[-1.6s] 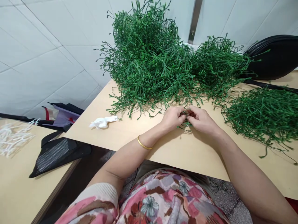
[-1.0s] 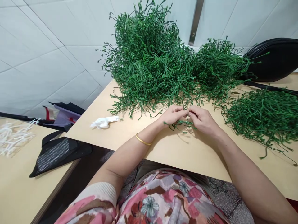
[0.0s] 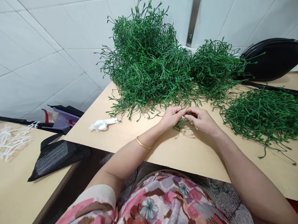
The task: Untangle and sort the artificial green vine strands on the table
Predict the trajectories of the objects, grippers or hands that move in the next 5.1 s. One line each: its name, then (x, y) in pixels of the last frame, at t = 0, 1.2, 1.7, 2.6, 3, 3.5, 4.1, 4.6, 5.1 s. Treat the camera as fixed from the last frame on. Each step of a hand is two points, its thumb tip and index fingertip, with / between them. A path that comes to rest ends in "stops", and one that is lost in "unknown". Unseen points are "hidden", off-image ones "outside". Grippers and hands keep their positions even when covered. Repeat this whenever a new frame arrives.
small bunch of green vine strands: (183, 122) (186, 123) (189, 106) (191, 103) (194, 113) (189, 118) (191, 116) (191, 116) (188, 114)
left hand: (189, 109)/(179, 117) (190, 109)/(189, 118) (192, 91)/(191, 96) (190, 101)/(187, 103) (197, 108)/(193, 111) (194, 109)/(189, 110) (188, 111)/(186, 112) (186, 109)/(187, 113) (184, 110)/(185, 111)

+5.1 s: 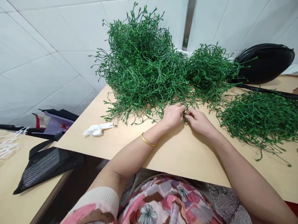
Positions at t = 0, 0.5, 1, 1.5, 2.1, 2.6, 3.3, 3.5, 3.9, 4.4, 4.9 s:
small bunch of green vine strands: (185, 117) (186, 118) (184, 113) (186, 112) (185, 117) (186, 117) (180, 112) (182, 112) (186, 114) (185, 112) (185, 118)
left hand: (181, 113)/(183, 114) (184, 116)/(185, 117) (183, 110)/(178, 113) (185, 112)/(178, 115) (182, 114)/(180, 118) (184, 114)/(185, 115) (184, 106)/(178, 110) (186, 108)/(179, 112) (185, 111)/(180, 112) (185, 112)/(184, 111) (187, 115)/(182, 115)
right hand: (186, 116)/(189, 119) (188, 117)/(189, 122) (214, 100)/(213, 105) (203, 107)/(197, 104) (187, 114)/(187, 117) (185, 117)/(189, 125) (241, 93)/(240, 92) (215, 100)/(210, 97) (188, 112)/(185, 108) (190, 109)/(188, 110) (187, 110)/(187, 111)

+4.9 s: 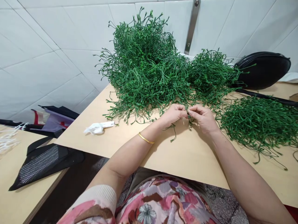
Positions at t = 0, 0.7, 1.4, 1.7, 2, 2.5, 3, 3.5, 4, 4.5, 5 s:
small bunch of green vine strands: (186, 119) (184, 122) (183, 122) (184, 120) (184, 118) (185, 121) (190, 122) (182, 120) (178, 124) (176, 125) (175, 126)
left hand: (188, 116)/(183, 116) (187, 116)/(181, 115) (189, 116)/(184, 114) (188, 118)/(186, 116) (188, 117)/(185, 115) (182, 119)/(183, 120) (188, 120)/(187, 122) (182, 115)/(180, 117) (190, 114)/(182, 117) (189, 107)/(186, 115) (189, 114)/(185, 115)
right hand: (188, 111)/(188, 113) (188, 113)/(188, 116) (189, 112)/(186, 114) (190, 112)/(188, 114) (189, 113)/(186, 115) (190, 120)/(188, 121) (197, 122)/(195, 126) (189, 124)/(195, 129) (198, 108)/(197, 112) (188, 112)/(184, 113) (188, 113)/(188, 115)

